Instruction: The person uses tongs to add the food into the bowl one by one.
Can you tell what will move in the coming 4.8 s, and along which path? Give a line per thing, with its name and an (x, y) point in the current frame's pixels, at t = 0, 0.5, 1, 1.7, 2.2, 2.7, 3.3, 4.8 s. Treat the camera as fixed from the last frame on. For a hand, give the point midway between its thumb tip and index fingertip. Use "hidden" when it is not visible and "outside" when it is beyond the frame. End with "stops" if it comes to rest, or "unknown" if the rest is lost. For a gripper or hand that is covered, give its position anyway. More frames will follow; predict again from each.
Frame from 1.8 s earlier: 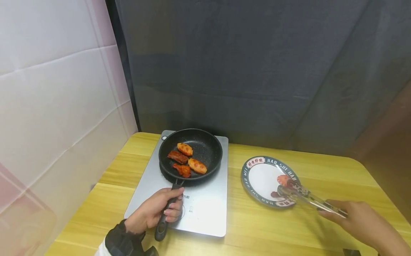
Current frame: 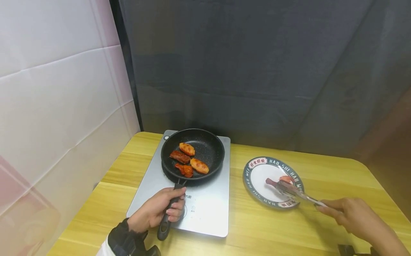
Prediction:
metal tongs: (302, 196) (289, 188) (266, 172) (227, 155) (221, 154) (220, 154) (225, 152) (295, 183)
dark red meat piece: (274, 183) (258, 176) (236, 163) (205, 153) (203, 157) stops
right hand: (323, 206) (307, 198) (285, 181) (249, 166) (238, 162) (235, 162) (243, 160) (308, 193)

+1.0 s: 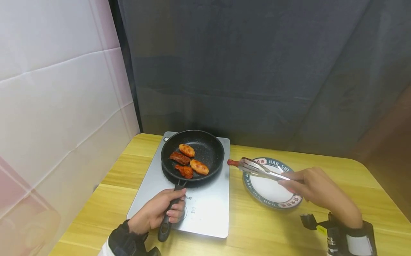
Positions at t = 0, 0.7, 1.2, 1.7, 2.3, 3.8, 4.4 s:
metal tongs: (266, 172) (227, 156) (221, 155) (220, 155) (225, 152) (294, 183) (306, 192)
dark red meat piece: (236, 164) (205, 154) (203, 158) stops
right hand: (285, 181) (248, 167) (238, 163) (235, 163) (243, 161) (307, 193) (320, 200)

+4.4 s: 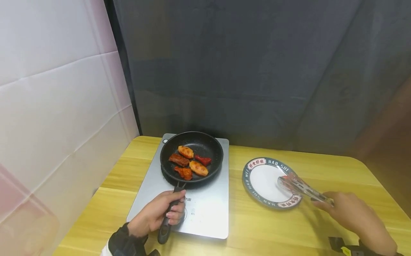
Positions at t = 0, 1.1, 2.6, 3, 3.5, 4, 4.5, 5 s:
metal tongs: (306, 191) (309, 194) (286, 172) (256, 158) (236, 150) (220, 147) (214, 149) (213, 150)
orange shrimp: (287, 181) (286, 182) (261, 157) (231, 147) (213, 145) (203, 147) (200, 149) (200, 149)
right hand: (320, 199) (324, 207) (304, 182) (277, 167) (253, 160) (240, 157) (230, 153) (228, 155)

